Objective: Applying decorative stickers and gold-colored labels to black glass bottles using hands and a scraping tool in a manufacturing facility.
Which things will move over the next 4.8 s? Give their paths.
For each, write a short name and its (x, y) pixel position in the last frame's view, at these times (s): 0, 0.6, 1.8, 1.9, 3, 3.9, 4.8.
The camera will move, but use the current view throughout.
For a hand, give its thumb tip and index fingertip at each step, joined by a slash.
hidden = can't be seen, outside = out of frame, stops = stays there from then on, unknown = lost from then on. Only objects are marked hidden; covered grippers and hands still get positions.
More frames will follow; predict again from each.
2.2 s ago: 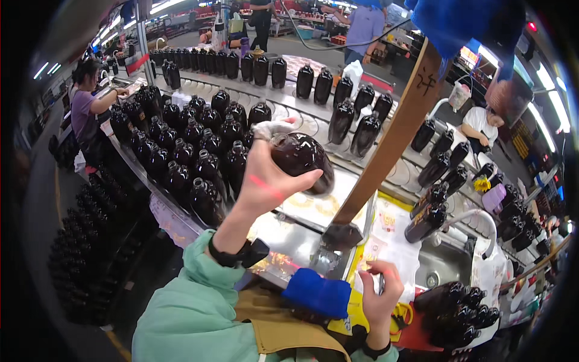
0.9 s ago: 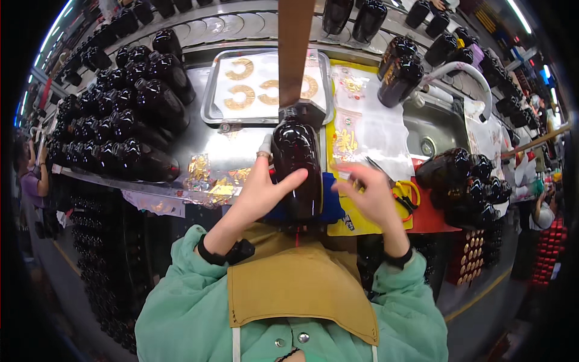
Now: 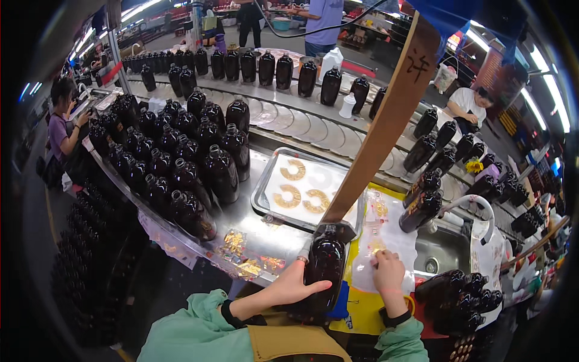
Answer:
gold character decal label: (375, 248) (406, 247) (383, 274) (383, 274) (357, 283) (332, 266) (330, 261)
dark green scraper card: hidden hidden (431, 265) (431, 266) (392, 254) (365, 254) (367, 263)
left hand: (330, 284)/(314, 251) (331, 283)/(315, 257) (311, 307)/(318, 264) (313, 308)/(322, 268) (313, 224)/(343, 242) (329, 295)/(320, 258) (332, 284)/(320, 247)
right hand: (375, 264)/(378, 260) (411, 253)/(420, 259) (414, 255)/(406, 250) (414, 256)/(406, 251) (368, 249)/(362, 246) (343, 243)/(347, 233) (349, 248)/(350, 237)

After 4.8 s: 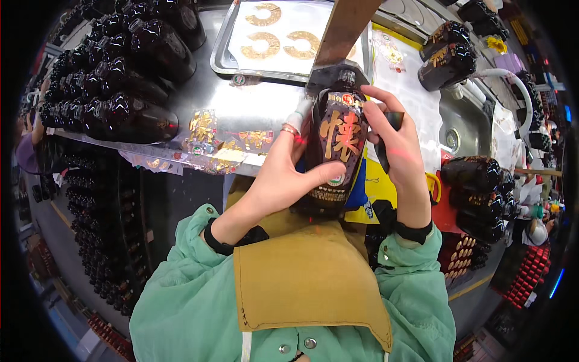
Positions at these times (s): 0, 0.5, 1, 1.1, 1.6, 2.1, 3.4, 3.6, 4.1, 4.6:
dark green scraper card: (389, 131) (385, 137) (385, 115) (384, 113) (386, 122) (384, 129) (386, 132) (385, 132) (380, 128) (349, 96)
left hand: (343, 167)/(318, 108) (328, 117)/(320, 95) (327, 120)/(319, 97) (328, 120)/(319, 96) (323, 123)/(320, 100) (344, 174)/(315, 109) (334, 155)/(315, 109) unknown
right hand: (362, 107)/(360, 91) (354, 121)/(362, 98) (351, 102)/(356, 91) (346, 101)/(354, 92) (355, 107)/(358, 93) (346, 121)/(357, 93) (355, 120)/(359, 94) (347, 127)/(358, 94) (356, 124)/(366, 92) (359, 119)/(342, 98)

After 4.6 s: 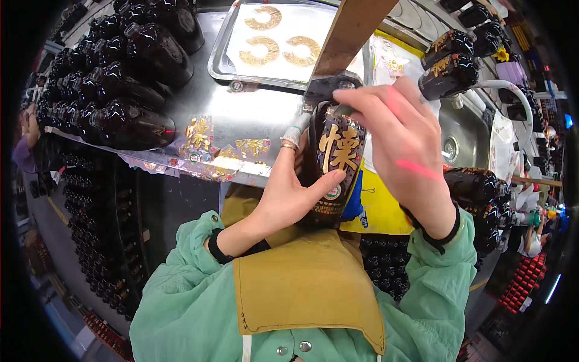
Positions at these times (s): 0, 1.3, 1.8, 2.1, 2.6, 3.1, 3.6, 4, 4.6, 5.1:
dark green scraper card: (348, 109) (385, 141) (357, 149) (348, 165) (377, 188) (396, 181) (375, 188) (382, 182) (384, 147) (379, 141)
left hand: (344, 176)/(312, 119) (342, 188)/(318, 138) (336, 178)/(322, 121) (311, 135)/(325, 126) (324, 158)/(323, 131) (338, 201)/(311, 130) (309, 233)/(306, 189) (312, 225)/(296, 168) (327, 189)/(306, 128) (339, 114)/(329, 97)
right hand: (358, 132)/(341, 111) (393, 136)/(392, 111) (368, 153)/(361, 143) (354, 190)/(345, 183) (379, 195)/(383, 190) (401, 182)/(419, 167) (375, 185)/(382, 171) (383, 175)/(390, 163) (389, 138)/(392, 125) (376, 114)/(370, 104)

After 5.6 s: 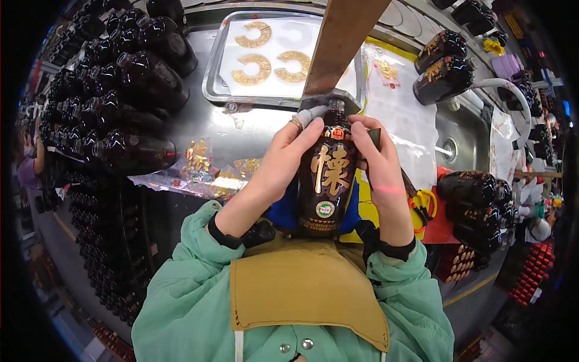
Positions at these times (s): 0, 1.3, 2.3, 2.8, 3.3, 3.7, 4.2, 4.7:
dark green scraper card: (372, 141) (372, 141) (372, 140) (373, 145) (367, 150) (343, 104) (332, 185) (297, 243)
left hand: (321, 123)/(328, 114) (324, 124)/(332, 115) (315, 123)/(324, 116) (347, 189)/(337, 133) (341, 197)/(314, 143) (334, 196)/(303, 139) (240, 167)/(273, 124) (228, 175)/(272, 136)
right hand: (348, 126)/(348, 120) (349, 127)/(348, 120) (349, 126)/(348, 121) (384, 118)/(363, 110) (371, 139)/(373, 125) (357, 115)/(343, 96) (332, 211)/(318, 205) (325, 242)/(311, 243)

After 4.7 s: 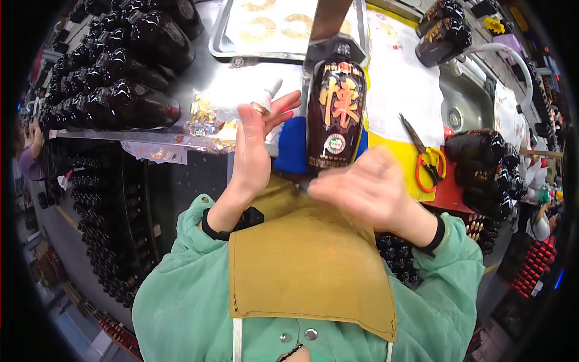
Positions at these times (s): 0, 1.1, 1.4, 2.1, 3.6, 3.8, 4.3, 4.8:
dark green scraper card: (306, 186) (397, 104) (398, 111) (381, 82) (378, 79) stops
left hand: (235, 103)/(279, 82) (335, 173)/(351, 111) (329, 170)/(348, 107) (345, 125)/(325, 65) (333, 110)/(322, 74) (346, 125)/(327, 76) (345, 150)/(323, 98) (341, 155)/(321, 94)
right hand: (336, 186)/(321, 184) (405, 95)/(409, 85) (409, 102)/(409, 91) (387, 72)/(386, 61) (353, 66)/(353, 70) (355, 63)/(354, 69) stops

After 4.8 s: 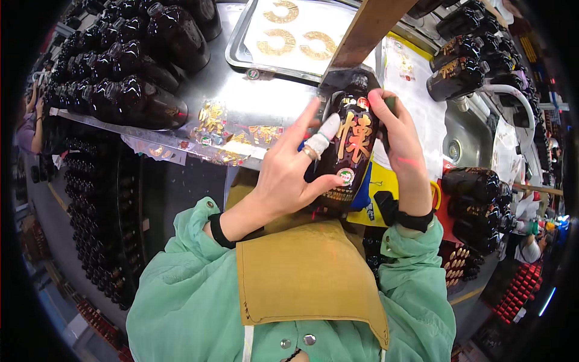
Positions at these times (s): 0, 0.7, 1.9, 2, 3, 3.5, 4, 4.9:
dark green scraper card: (389, 109) (305, 212) (370, 175) (379, 172) (375, 115) (402, 142) (396, 134) (336, 175)
left hand: (347, 186)/(334, 123) (253, 177)/(288, 132) (324, 231)/(319, 178) (325, 229)/(322, 179) (327, 192)/(329, 132) (343, 198)/(359, 137) (344, 168)/(352, 103) (332, 189)/(308, 121)
right hand: (371, 93)/(366, 95) (332, 233)/(311, 219) (368, 175)/(383, 158) (380, 171)/(391, 157) (379, 117)/(384, 104) (406, 137)/(413, 123) (401, 131)/(406, 109) (347, 195)/(336, 190)

